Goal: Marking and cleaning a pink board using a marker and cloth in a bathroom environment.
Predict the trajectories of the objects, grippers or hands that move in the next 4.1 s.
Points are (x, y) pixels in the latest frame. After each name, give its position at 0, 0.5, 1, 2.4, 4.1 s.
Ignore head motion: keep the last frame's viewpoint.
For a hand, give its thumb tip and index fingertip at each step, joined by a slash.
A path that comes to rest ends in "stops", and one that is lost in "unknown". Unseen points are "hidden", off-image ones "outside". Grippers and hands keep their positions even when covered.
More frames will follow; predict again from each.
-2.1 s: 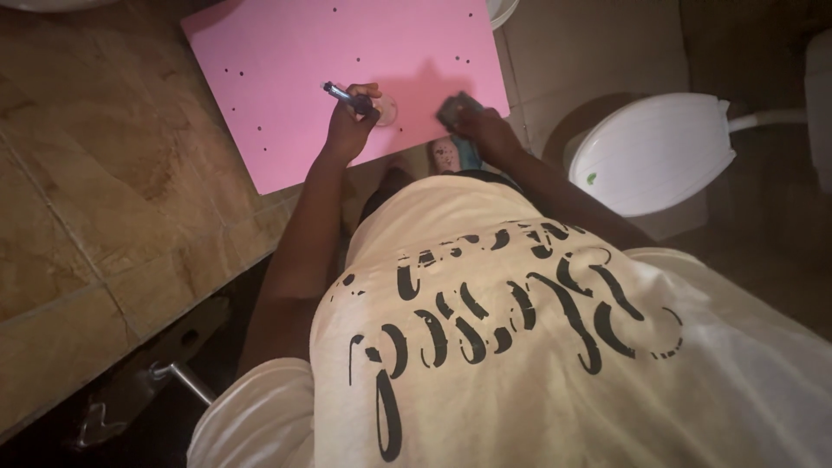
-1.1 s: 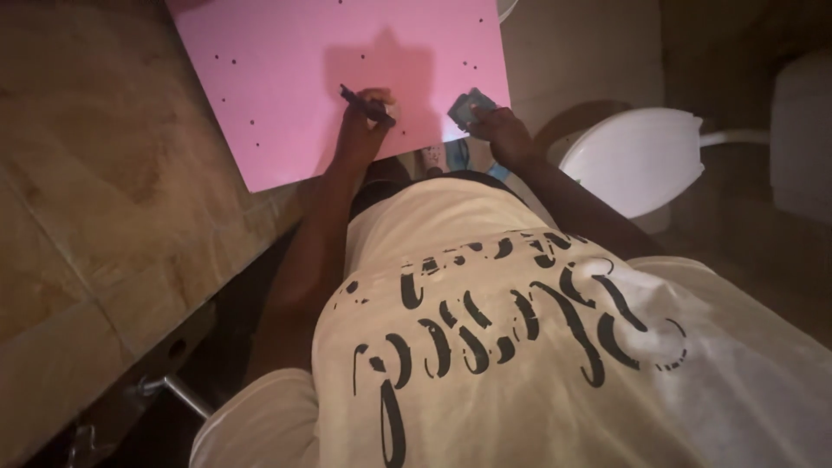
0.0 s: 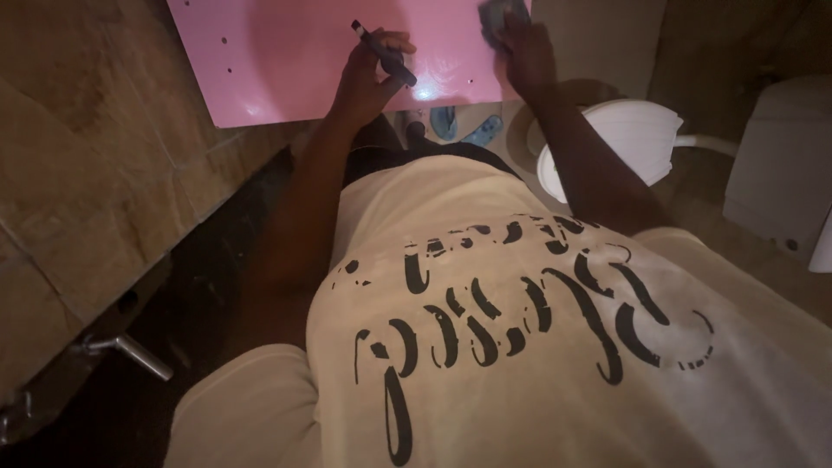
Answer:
clear spray bottle with dark marker-like nozzle: (387, 58) (384, 51) (382, 44) (373, 38) (355, 30)
blue-green cleaning cloth: (502, 20) (449, 82) (496, 59) hidden hidden
left hand: (410, 77)/(406, 53) (406, 70)/(405, 40) (401, 64)/(400, 36) (396, 45)/(393, 21) (366, 20)/(356, 26)
right hand: (497, 45)/(490, 37) (460, 95)/(454, 88) (502, 88)/(488, 68) unknown

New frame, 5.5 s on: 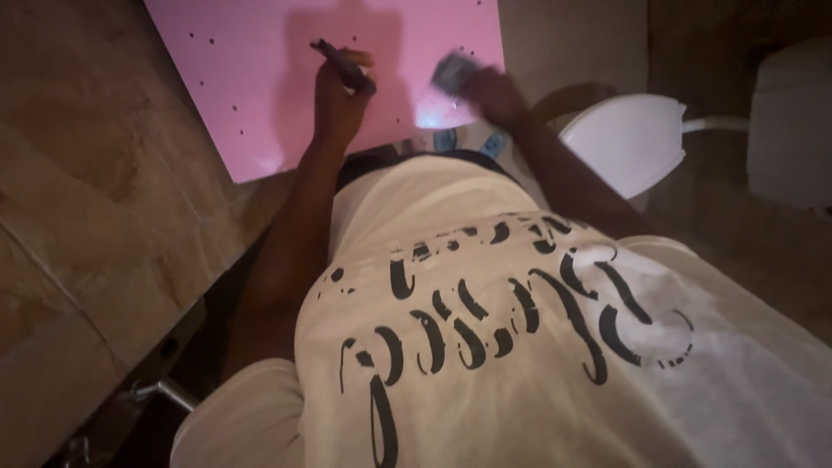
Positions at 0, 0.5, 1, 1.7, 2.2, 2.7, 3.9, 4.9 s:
clear spray bottle with dark marker-like nozzle: (348, 70) (349, 74) (331, 93) (331, 96) (336, 77) (320, 60) (306, 50) (294, 69)
blue-green cleaning cloth: (455, 74) (476, 96) (461, 84) (426, 114) (479, 73) (379, 90) outside (417, 33)
left hand: (376, 79)/(371, 64) (374, 75)/(366, 64) (361, 94)/(351, 80) (359, 98)/(350, 77) (368, 80)/(356, 60) (352, 66)/(342, 51) (339, 55)/(327, 32) (326, 67)/(313, 51)
right hand: (468, 96)/(460, 95) (493, 118)/(478, 110) (474, 115)/(453, 102) (435, 133)/(426, 129) (478, 99)/(472, 83) (380, 114)/(369, 106) (378, 32)/(366, 22) (423, 50)/(426, 41)

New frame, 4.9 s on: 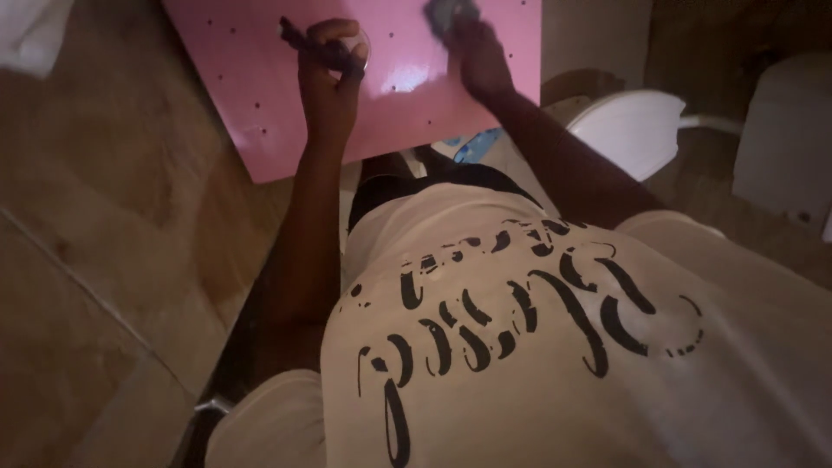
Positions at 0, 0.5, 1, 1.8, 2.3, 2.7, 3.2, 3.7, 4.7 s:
clear spray bottle with dark marker-like nozzle: (333, 52) (320, 84) (341, 80) (359, 80) (370, 80) (357, 79) (344, 73) (356, 72) (376, 22)
blue-green cleaning cloth: (450, 17) (407, 119) (452, 12) (449, 74) (494, 39) (431, 73) (449, 30) (469, 28) outside
left hand: (366, 50)/(355, 33) (349, 75)/(335, 62) (372, 80)/(361, 66) (386, 84)/(378, 66) (398, 88)/(392, 75) (386, 84)/(375, 68) (372, 73)/(361, 59) (382, 76)/(373, 58) (406, 21)/(400, 3)
right hand: (456, 36)/(458, 26) (400, 123)/(395, 130) (460, 39)/(455, 30) (454, 96)/(454, 87) (494, 67)/(487, 57) (445, 93)/(435, 89) (452, 63)/(445, 52) (481, 53)/(475, 44) (412, 16)/outside

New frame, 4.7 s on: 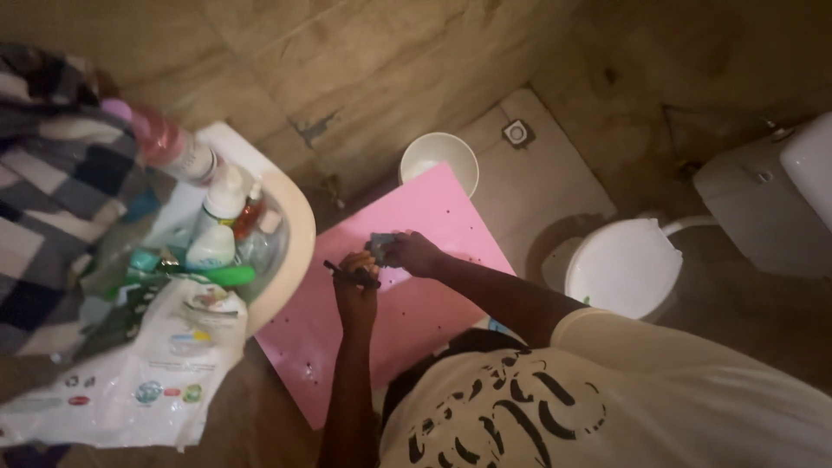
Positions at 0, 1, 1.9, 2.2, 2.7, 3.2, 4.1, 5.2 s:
clear spray bottle with dark marker-like nozzle: (359, 276) (355, 287) (354, 290) (360, 295) (356, 303) (362, 309) (375, 303) (373, 306)
blue-green cleaning cloth: (381, 247) (382, 237) (396, 273) (427, 211) (424, 272) (437, 218) (421, 252) (422, 280)
left hand: (377, 267)/(370, 261) (367, 278)/(364, 275) (371, 283)/(362, 276) (380, 294)/(372, 288) (375, 296)/(367, 291) (384, 302)/(374, 293) (395, 305)/(388, 296) (391, 303)/(384, 294)
right hand: (383, 258)/(371, 250) (394, 254)/(386, 247) (405, 279)/(401, 274) (436, 229)/(431, 221) (436, 279)/(431, 276) (439, 226)/(433, 219) (426, 261)/(424, 259) (430, 286)/(427, 282)

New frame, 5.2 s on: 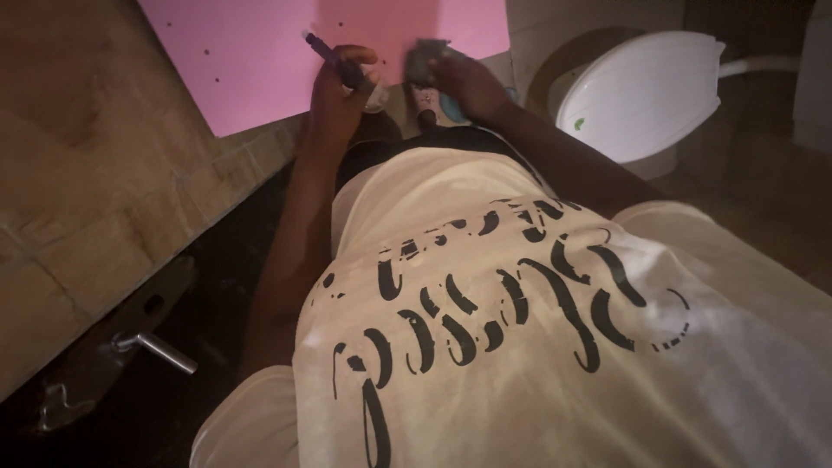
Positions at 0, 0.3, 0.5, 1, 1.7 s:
clear spray bottle with dark marker-like nozzle: (351, 73) (348, 63) (363, 71) (358, 70) (337, 38)
blue-green cleaning cloth: (425, 61) (489, 4) outside (497, 8) (411, 62)
left hand: (378, 77)/(372, 59) (374, 67)/(366, 49) (388, 72)/(381, 56) (383, 65)/(369, 48) (367, 36)/(354, 15)
right hand: (433, 73)/(430, 67) (498, 39)/(486, 28) (472, 24)/(466, 9) (509, 30)/(495, 30) (427, 84)/(417, 77)

